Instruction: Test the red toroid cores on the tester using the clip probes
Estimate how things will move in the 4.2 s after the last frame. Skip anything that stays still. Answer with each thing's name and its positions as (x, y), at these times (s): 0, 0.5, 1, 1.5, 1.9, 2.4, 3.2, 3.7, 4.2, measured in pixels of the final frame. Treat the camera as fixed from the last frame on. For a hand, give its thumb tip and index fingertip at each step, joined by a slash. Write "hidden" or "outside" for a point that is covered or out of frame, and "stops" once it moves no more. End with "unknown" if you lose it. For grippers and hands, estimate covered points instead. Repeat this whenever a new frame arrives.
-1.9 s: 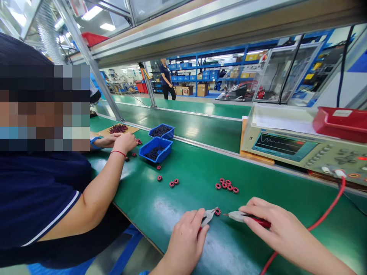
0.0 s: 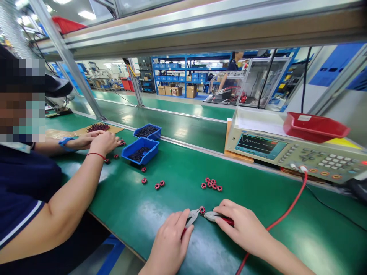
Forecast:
clip probe with red cable: (192, 218) (176, 207) (190, 214) (190, 215) (186, 219) (184, 224) (185, 219) stops
clip probe with black cable: (216, 218) (219, 213) (231, 196) (219, 199) (216, 216) (214, 220) (214, 222) (212, 207) (208, 205)
red toroid core: (202, 210) (186, 198) (166, 181) stops
red toroid core: (220, 189) (220, 189) (220, 189) (205, 194) (198, 211) (195, 213) (195, 212) stops
left hand: (191, 226)/(192, 211) (177, 214)/(176, 202) (190, 221)/(192, 209) (191, 222)/(192, 211) (186, 227)/(188, 215) (184, 234)/(184, 218) (186, 228)/(186, 214) stops
right hand: (219, 216)/(213, 219) (220, 212)/(216, 216) (231, 196)/(229, 196) (220, 200)/(218, 201) (217, 217)/(213, 217) (215, 222)/(211, 222) (214, 222)/(210, 222) (216, 208)/(209, 203) (212, 205)/(205, 201)

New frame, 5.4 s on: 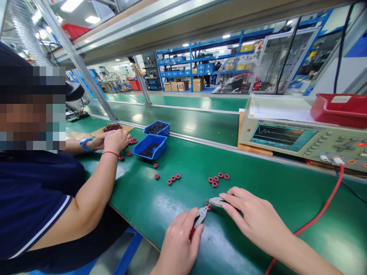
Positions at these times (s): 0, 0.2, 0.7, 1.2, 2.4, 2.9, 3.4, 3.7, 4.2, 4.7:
clip probe with red cable: (200, 216) (200, 216) (200, 216) (201, 216) (200, 217) (189, 207) (193, 206) (197, 209) stops
clip probe with black cable: (221, 202) (220, 203) (219, 203) (218, 210) (214, 216) (220, 210) (224, 192) (216, 199) stops
red toroid core: (209, 206) (209, 206) (209, 206) (210, 207) (209, 207) (199, 199) (169, 174) stops
red toroid core: (214, 184) (214, 184) (214, 184) (214, 184) (214, 184) (214, 184) (214, 184) (208, 197) (207, 200) (206, 200)
left hand: (199, 226)/(201, 211) (200, 226)/(201, 210) (200, 225)/(201, 210) (201, 226)/(201, 211) (201, 225)/(201, 210) (190, 214)/(188, 201) (194, 213)/(194, 202) (196, 217)/(198, 205) (198, 216)/(199, 204) (200, 217)/(200, 204)
right hand: (226, 203)/(218, 201) (226, 203)/(218, 202) (226, 204)/(218, 202) (235, 208)/(225, 206) (226, 213)/(222, 217) (227, 207)/(222, 211) (229, 190)/(226, 190) (223, 198)/(220, 197) stops

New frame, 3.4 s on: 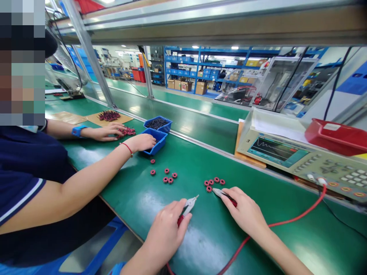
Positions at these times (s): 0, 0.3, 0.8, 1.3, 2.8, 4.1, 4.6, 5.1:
clip probe with red cable: (188, 206) (191, 210) (193, 210) (193, 211) (195, 212) (193, 209) hidden hidden
clip probe with black cable: (224, 196) (218, 203) (216, 206) (216, 205) (220, 203) (250, 205) (253, 203) (255, 201)
red toroid core: (209, 189) (203, 199) (202, 202) (202, 202) (201, 204) stops
white paper form: (280, 126) (280, 126) (280, 126) (280, 126) (280, 126) (280, 126) (281, 117) hidden
left hand: (188, 214)/(189, 203) (190, 218)/(192, 206) (192, 218)/(194, 205) (193, 218)/(195, 205) (193, 222)/(194, 208) (190, 215)/(193, 205) unknown
right hand: (223, 195)/(220, 194) (218, 202)/(213, 201) (216, 206)/(211, 204) (218, 205)/(213, 203) (220, 205)/(216, 204) (251, 204)/(247, 206) (256, 119)/(262, 120) unknown

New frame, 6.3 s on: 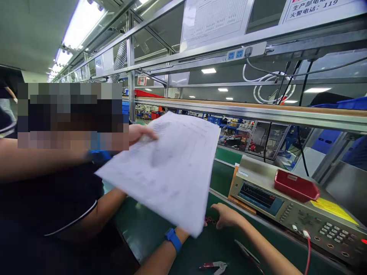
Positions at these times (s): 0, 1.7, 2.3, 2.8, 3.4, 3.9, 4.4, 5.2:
white paper form: hidden hidden hidden hidden hidden outside (270, 266) (248, 227)

